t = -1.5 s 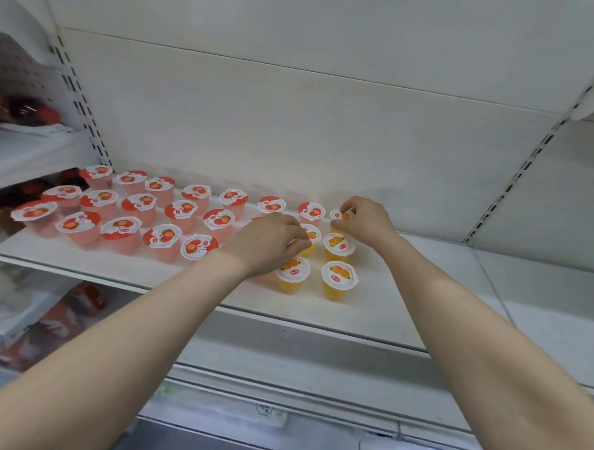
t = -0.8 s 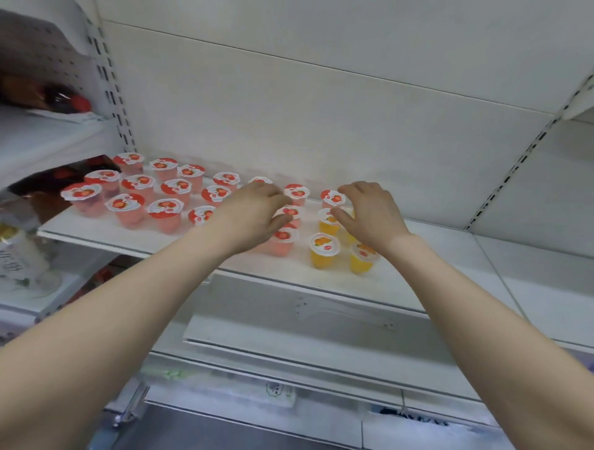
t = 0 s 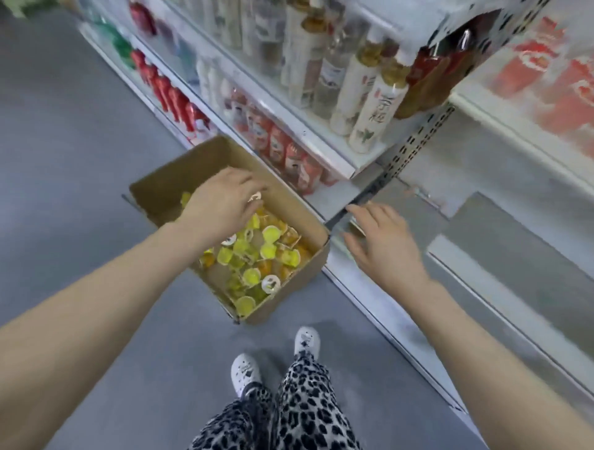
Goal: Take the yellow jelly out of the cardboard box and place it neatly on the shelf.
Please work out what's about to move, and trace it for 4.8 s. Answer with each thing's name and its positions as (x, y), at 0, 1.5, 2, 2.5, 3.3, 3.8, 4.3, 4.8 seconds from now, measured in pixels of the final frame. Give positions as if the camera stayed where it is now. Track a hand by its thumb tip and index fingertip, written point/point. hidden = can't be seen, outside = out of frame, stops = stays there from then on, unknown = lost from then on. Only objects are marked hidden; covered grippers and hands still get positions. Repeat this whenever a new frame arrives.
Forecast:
yellow jelly cup: hidden (263, 237) (266, 235) (265, 230) (515, 286) outside outside outside
yellow jelly cup: hidden hidden (241, 217) (225, 232) (428, 243) outside outside outside
left hand: (258, 203)/(261, 189) (241, 211)/(240, 201) (230, 220)/(234, 201) (228, 241)/(221, 224) (433, 270)/(444, 226) outside outside outside
right hand: (347, 231)/(353, 211) (261, 245)/(264, 230) (263, 243)/(263, 228) (261, 239)/(265, 223) (492, 293)/(522, 281) outside outside outside

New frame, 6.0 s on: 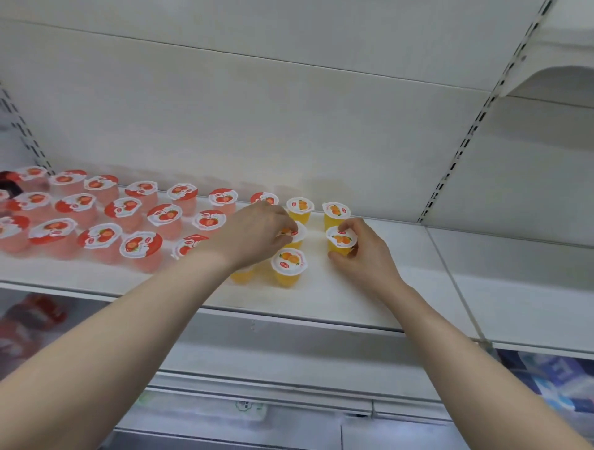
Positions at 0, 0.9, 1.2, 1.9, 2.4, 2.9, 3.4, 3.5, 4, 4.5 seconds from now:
left hand: (292, 231)/(298, 227) (238, 231)/(249, 217) (46, 285)/(61, 262) outside outside outside outside outside outside outside
right hand: (333, 254)/(341, 233) (312, 242)/(315, 209) (146, 283)/(164, 241) outside outside outside outside outside outside outside

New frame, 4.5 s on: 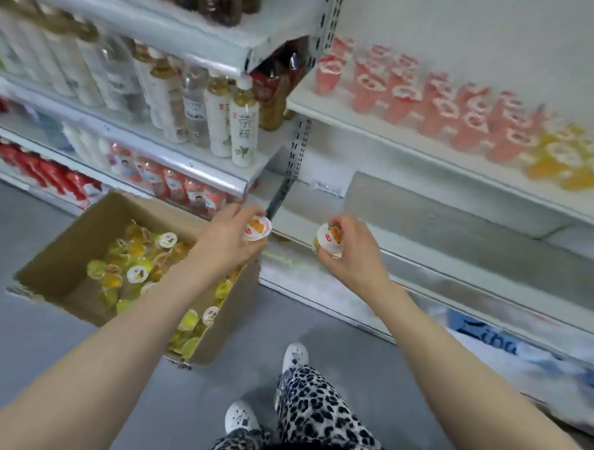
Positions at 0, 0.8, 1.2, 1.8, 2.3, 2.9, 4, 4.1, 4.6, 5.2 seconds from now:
yellow jelly cup: (329, 239) outside outside outside stops
yellow jelly cup: (257, 229) outside outside outside outside outside stops
left hand: (264, 246)/(261, 215) outside outside outside outside outside (539, 118)/(521, 106) (484, 125)/(466, 111) (203, 221)/(201, 203) (178, 299)/(171, 283)
right hand: (319, 247)/(330, 229) outside outside outside outside outside (584, 128)/(585, 109) (528, 136)/(532, 112) (280, 226)/(280, 207) (221, 256)/(198, 252)

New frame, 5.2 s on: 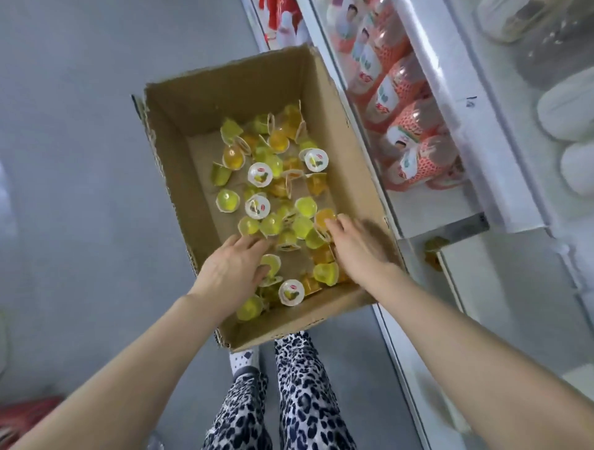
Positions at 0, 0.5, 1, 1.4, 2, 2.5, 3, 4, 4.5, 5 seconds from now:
yellow jelly cup: (324, 220) (320, 220) (319, 216) (323, 227) outside hidden hidden hidden hidden hidden
yellow jelly cup: (279, 188) (279, 185) (279, 182) (271, 196) outside hidden hidden hidden hidden hidden
left hand: (265, 271)/(272, 243) (275, 193)/(290, 174) (274, 191)/(278, 176) (270, 211)/(269, 177) (369, 433)/(371, 353) unknown
right hand: (349, 248)/(327, 218) (332, 228)/(321, 212) (318, 222)/(319, 204) (315, 236)/(317, 210) outside unknown

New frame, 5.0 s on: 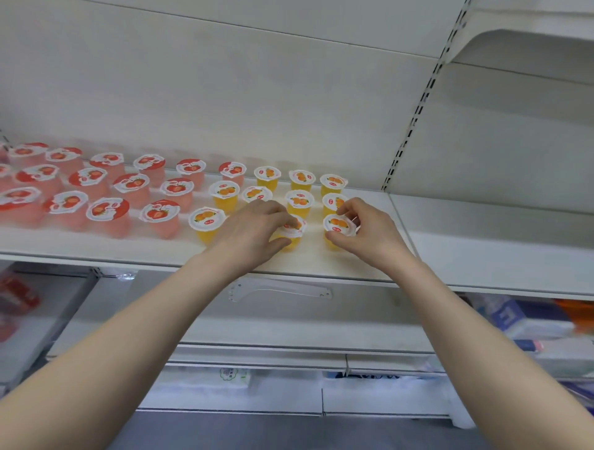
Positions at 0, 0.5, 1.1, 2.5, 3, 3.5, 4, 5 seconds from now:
left hand: (287, 240)/(293, 223) (287, 241)/(293, 221) (121, 230)/(122, 208) outside outside outside outside outside
right hand: (329, 233)/(339, 217) (324, 236)/(334, 223) (188, 219)/(207, 202) outside outside outside outside outside

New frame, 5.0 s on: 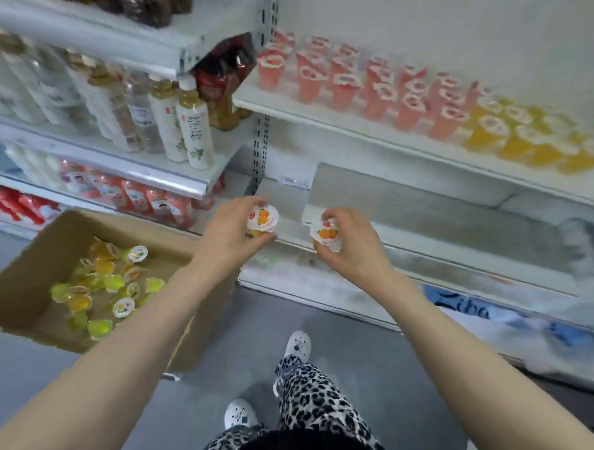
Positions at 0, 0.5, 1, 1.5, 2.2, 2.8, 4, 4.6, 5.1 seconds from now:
yellow jelly cup: (326, 234) (565, 192) outside (590, 140) (571, 132) (571, 132) (571, 132) hidden hidden
yellow jelly cup: (262, 221) (495, 162) outside outside outside outside outside hidden hidden
left hand: (275, 237)/(265, 206) (505, 185)/(506, 145) outside outside outside outside (575, 113)/(577, 100) (258, 202)/(254, 186) (144, 323)/(140, 310)
right hand: (319, 245)/(325, 220) (561, 195)/(588, 177) outside outside outside outside outside (336, 193)/(331, 173) (193, 271)/(182, 260)

